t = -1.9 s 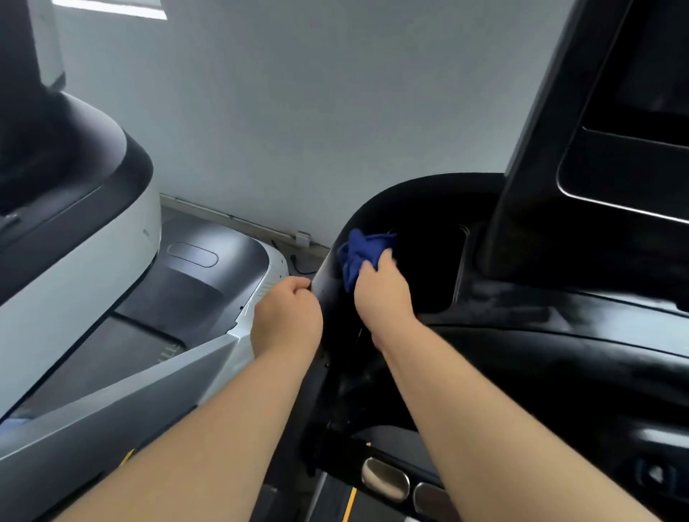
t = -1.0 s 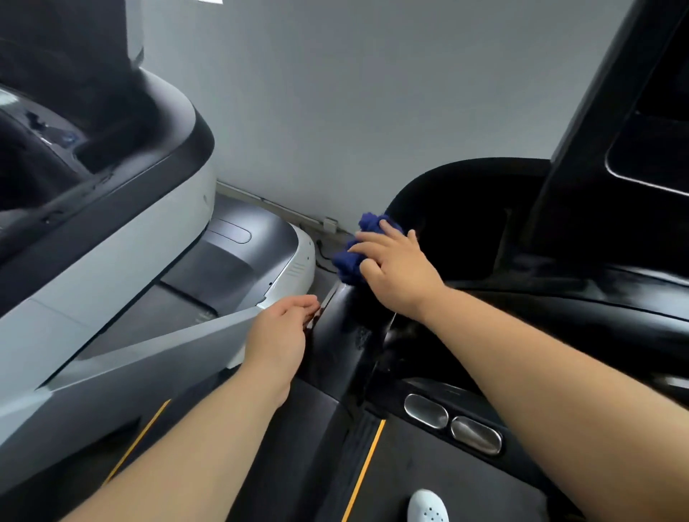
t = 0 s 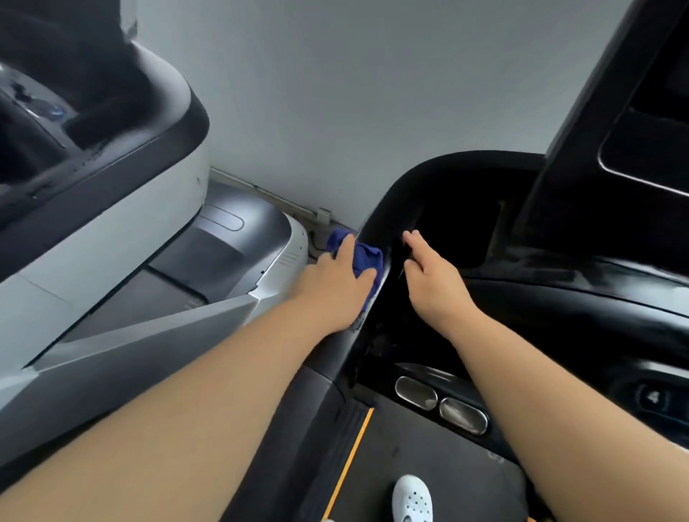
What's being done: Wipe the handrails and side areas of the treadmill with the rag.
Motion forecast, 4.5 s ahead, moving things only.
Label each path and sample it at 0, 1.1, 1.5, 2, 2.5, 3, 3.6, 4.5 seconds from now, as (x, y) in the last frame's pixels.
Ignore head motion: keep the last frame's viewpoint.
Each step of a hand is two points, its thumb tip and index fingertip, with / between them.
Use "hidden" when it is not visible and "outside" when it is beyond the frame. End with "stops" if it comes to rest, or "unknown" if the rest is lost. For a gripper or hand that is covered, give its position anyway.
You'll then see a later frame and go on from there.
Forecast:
blue cleaning rag: (358, 258) (333, 297) (360, 298) (342, 329) (346, 347) (373, 400) (398, 431) (399, 386)
left hand: (366, 267)/(345, 231) (363, 334)/(357, 271) (323, 300)/(334, 244) (300, 321)/(316, 296) (300, 359)/(331, 330) (369, 484)/(372, 419) (354, 487)/(360, 433) (353, 482)/(350, 424)
right hand: (409, 260)/(403, 229) (437, 307)/(423, 277) (376, 310)/(377, 292) (349, 346)/(366, 310) (357, 376)/(364, 332) (373, 433)/(355, 418) (397, 425)/(400, 411) (401, 382)/(405, 369)

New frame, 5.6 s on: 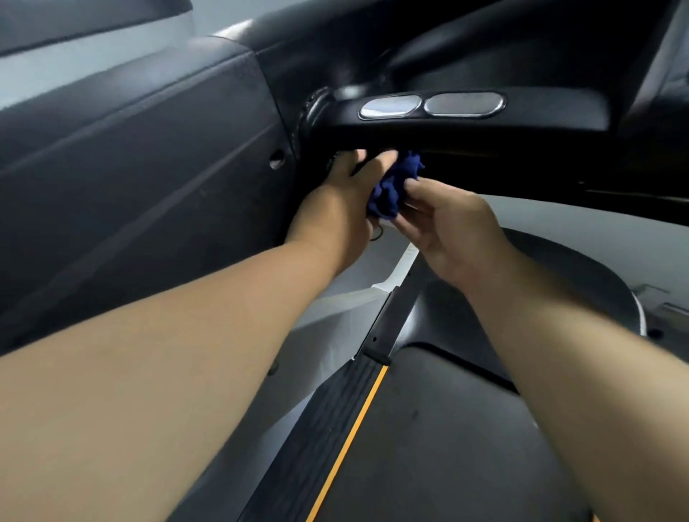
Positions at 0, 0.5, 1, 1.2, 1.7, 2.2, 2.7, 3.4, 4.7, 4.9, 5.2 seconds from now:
blue cleaning rag: (392, 183) (396, 194) (379, 170) (372, 184) (339, 198) (340, 201) (365, 205) (407, 157) (425, 222) (422, 142) outside
left hand: (371, 204)/(385, 138) (393, 201)/(374, 196) (350, 177)/(348, 187) (359, 181)/(351, 192) (316, 235)/(325, 190) (302, 250)/(316, 207) (345, 203)/(353, 193) (401, 147)/(392, 151) (429, 217)/(427, 209) (400, 116)/(406, 84) outside
right hand: (406, 186)/(393, 178) (470, 188)/(468, 184) (450, 191)/(444, 195) (431, 189)/(413, 197) (338, 177)/(337, 170) (342, 181)/(337, 173) (385, 204)/(377, 187) (489, 170)/(475, 176) (481, 233)/(448, 227) (432, 97)/(378, 136) outside

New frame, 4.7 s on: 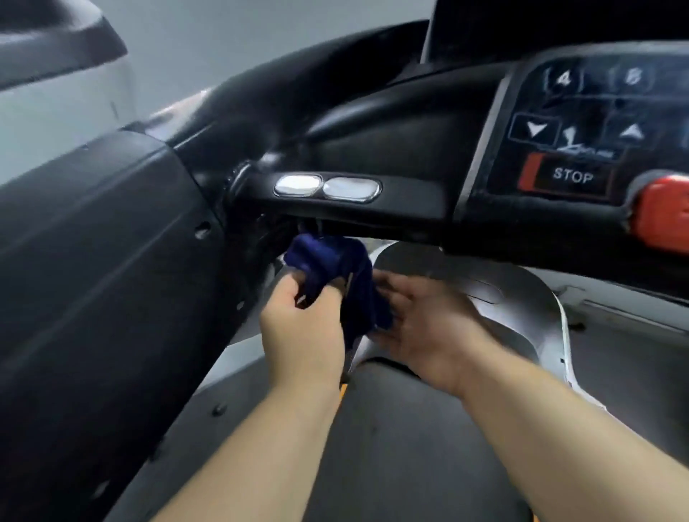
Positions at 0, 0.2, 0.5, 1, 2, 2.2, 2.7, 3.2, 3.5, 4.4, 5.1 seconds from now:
blue cleaning rag: (339, 278) (304, 246) (393, 32) (374, 152) (627, 53) (664, 24) outside hidden hidden hidden hidden
left hand: (339, 277)/(336, 271) (285, 229)/(286, 208) (268, 74)/(305, 60) (294, 94)/(329, 85) (458, 31)/(487, 33) outside outside unknown
right hand: (387, 282)/(363, 276) (306, 216)/(278, 232) (382, 30)/(402, 1) (377, 141)/(365, 139) (610, 42)/(628, 41) (651, 10)/(659, 11) outside unknown

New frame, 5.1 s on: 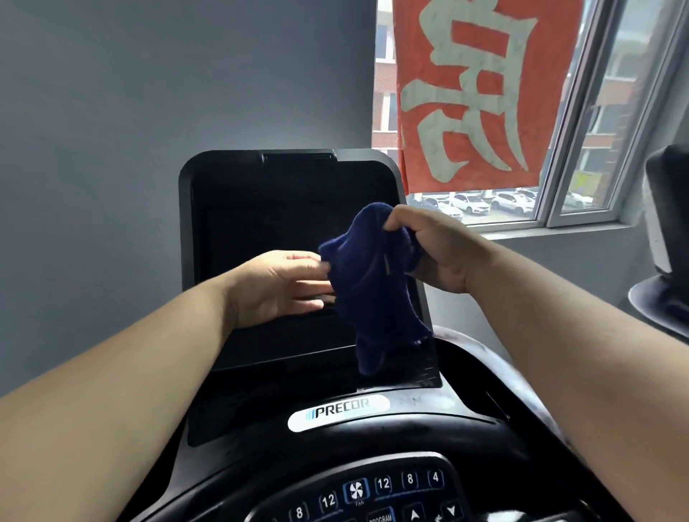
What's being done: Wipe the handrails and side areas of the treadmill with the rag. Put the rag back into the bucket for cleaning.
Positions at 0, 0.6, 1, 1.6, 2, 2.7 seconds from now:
blue cleaning rag: (375, 280) (348, 294) (371, 326) outside outside hidden
left hand: (337, 268)/(339, 271) (329, 270)/(331, 240) (350, 343)/(344, 329) outside outside unknown
right hand: (383, 230)/(380, 233) (361, 280)/(355, 238) (371, 312)/(387, 316) outside outside outside

